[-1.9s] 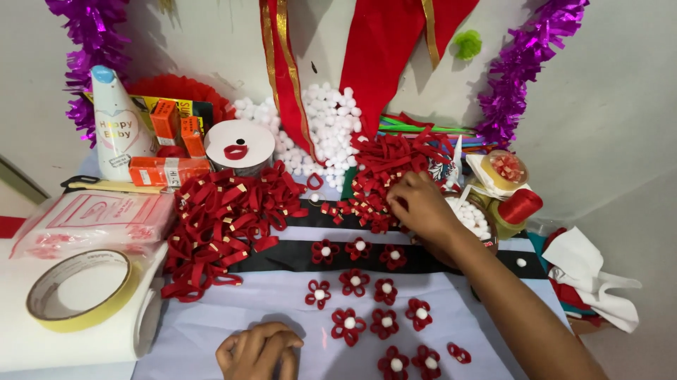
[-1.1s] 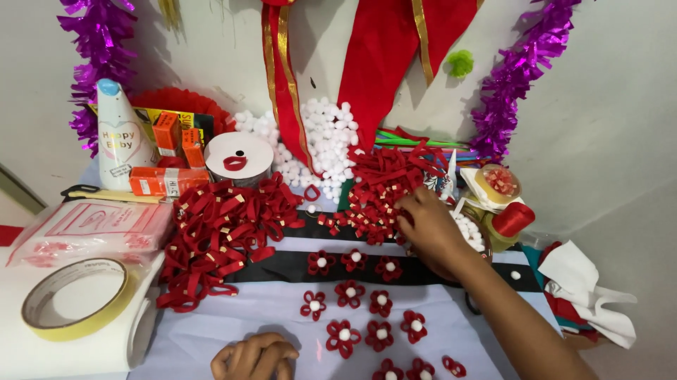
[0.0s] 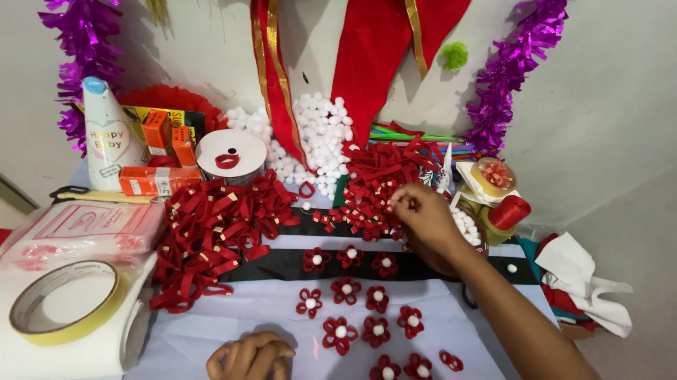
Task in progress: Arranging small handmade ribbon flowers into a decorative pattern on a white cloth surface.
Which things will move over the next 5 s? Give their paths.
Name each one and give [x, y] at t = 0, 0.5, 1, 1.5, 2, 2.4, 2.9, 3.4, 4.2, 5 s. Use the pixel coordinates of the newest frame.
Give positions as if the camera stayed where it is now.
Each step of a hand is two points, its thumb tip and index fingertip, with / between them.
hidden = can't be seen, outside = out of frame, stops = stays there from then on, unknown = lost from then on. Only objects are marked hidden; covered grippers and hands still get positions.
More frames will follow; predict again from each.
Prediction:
small red ribbon loop: [392, 204] [436, 256] [487, 377] outside [458, 372] stops
left hand: [271, 349]/[288, 354] [276, 347]/[292, 351] [279, 345]/[295, 345] stops
right hand: [395, 204]/[392, 207] [444, 263]/[444, 259] outside/[487, 377] outside outside/[458, 375] [458, 379]/[457, 375] outside/[476, 376] outside/[461, 367] outside/[471, 376] [469, 327]/[464, 310]

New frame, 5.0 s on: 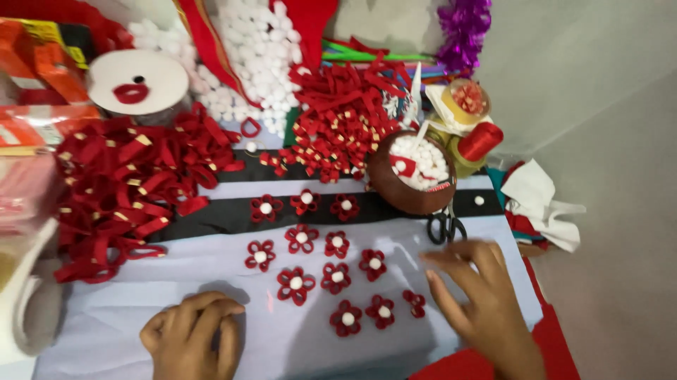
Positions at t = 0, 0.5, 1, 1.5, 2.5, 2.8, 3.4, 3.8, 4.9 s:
small red ribbon loop: hidden hidden hidden [344, 156] [354, 340] [351, 334] [353, 332] [361, 340] [368, 339]
left hand: [222, 313]/[239, 307] [213, 313]/[234, 318] [212, 312]/[234, 316] [214, 311]/[236, 317] [337, 348]/[345, 331] [340, 338]/[350, 331] [346, 330]/[355, 331] [352, 335]/[363, 333] [352, 347]/[363, 327]
right hand: [428, 272]/[423, 255] [345, 170]/[345, 169] [334, 164]/[337, 156] [343, 153]/[344, 157] [366, 345]/[360, 348] [362, 345]/[356, 343] [356, 350]/[359, 334] [365, 344]/[366, 343] [374, 348]/[375, 345]

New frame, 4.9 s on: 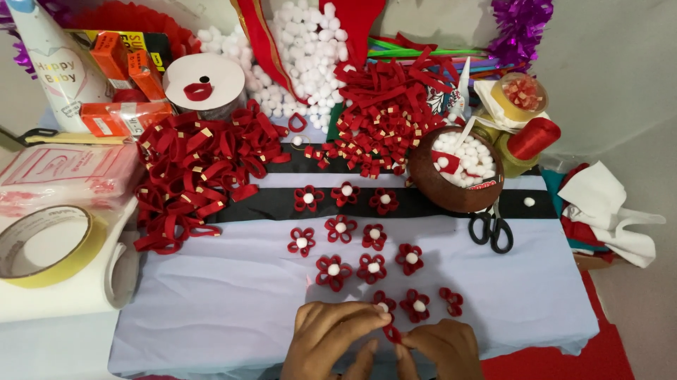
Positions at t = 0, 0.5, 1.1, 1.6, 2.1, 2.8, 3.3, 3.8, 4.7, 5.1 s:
small red ribbon loop: [392, 332] [397, 340] [398, 343] [396, 351] [450, 335] [438, 304] [433, 301] stops
left hand: [375, 337]/[387, 319] [388, 336]/[392, 320] [391, 341]/[397, 325] [392, 351]/[394, 338] [273, 307]/[267, 288] [263, 287]/[266, 272] stops
right hand: [399, 343]/[401, 340] [399, 346]/[407, 360] [399, 351]/[400, 346] [402, 340]/[395, 357] [457, 346]/[451, 337] [443, 314]/[436, 307] [438, 310]/[433, 304] [432, 309]/[431, 303] [451, 311]/[443, 302] [500, 285]/[491, 280]

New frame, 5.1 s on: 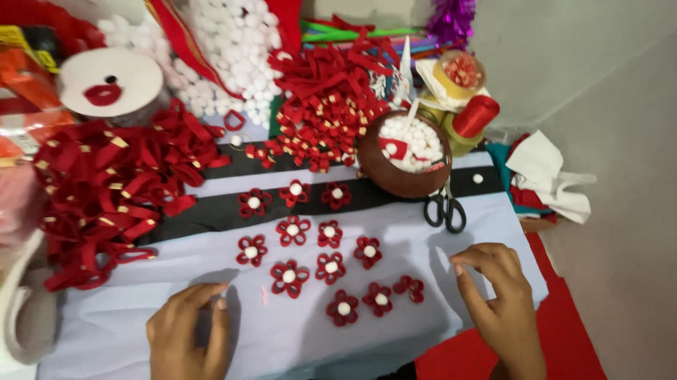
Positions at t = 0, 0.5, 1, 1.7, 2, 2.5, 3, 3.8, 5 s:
right hand: [459, 265]/[450, 260] [363, 158]/[358, 161] [331, 154]/[333, 142] [320, 152]/[313, 155] [311, 152]/[317, 154] [317, 144]/[315, 150] [342, 153]/[344, 158] [325, 160]/[318, 156] [321, 143]/[318, 134]

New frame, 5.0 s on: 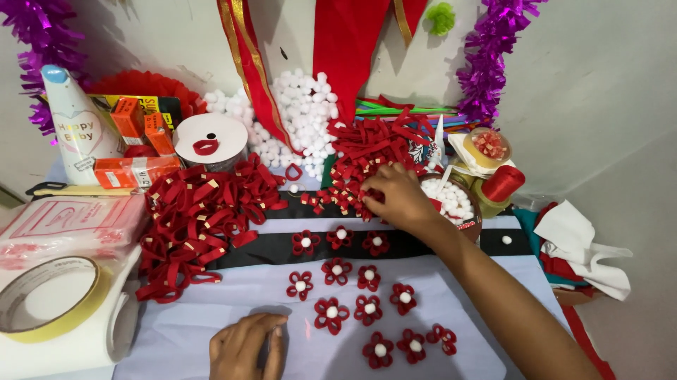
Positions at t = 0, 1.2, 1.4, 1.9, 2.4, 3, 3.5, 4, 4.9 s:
small red ribbon loop: hidden hidden hidden [376, 194] [377, 178] [401, 323] [386, 370] [385, 378] outside
left hand: [276, 330]/[284, 318] [276, 333]/[285, 322] [276, 333]/[285, 322] [280, 332]/[289, 320] [281, 333]/[289, 320] [280, 335]/[288, 321] [375, 367]/[377, 362] [375, 373]/[382, 378] outside
right hand: [365, 199]/[363, 191] [349, 209]/[351, 205] [348, 206]/[350, 205] [379, 191]/[374, 194] [384, 178]/[378, 181] [408, 330]/[399, 320] [398, 377]/[389, 374] outside/[403, 374] outside

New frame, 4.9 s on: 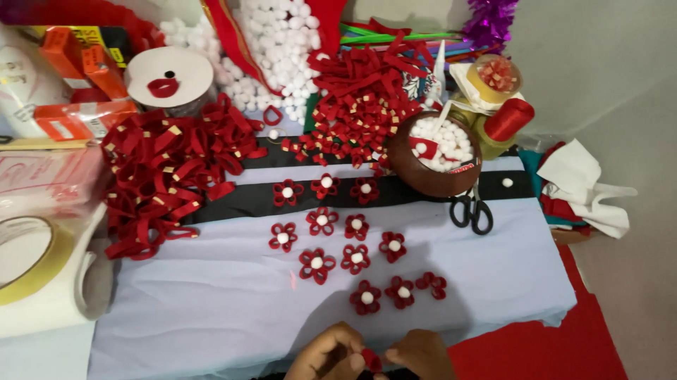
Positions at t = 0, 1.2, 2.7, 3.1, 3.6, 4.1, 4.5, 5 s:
small red ribbon loop: [371, 361] [423, 308] [423, 296] stops
left hand: [364, 356]/[361, 357] [245, 289]/[248, 290] [245, 284]/[247, 283] stops
right hand: [384, 375]/[386, 356] [431, 320]/[423, 307] [422, 311]/[427, 297] [425, 305]/[426, 294] [457, 300]/[453, 293] [478, 172]/[475, 172] [441, 151]/[443, 145] [462, 135]/[459, 132]

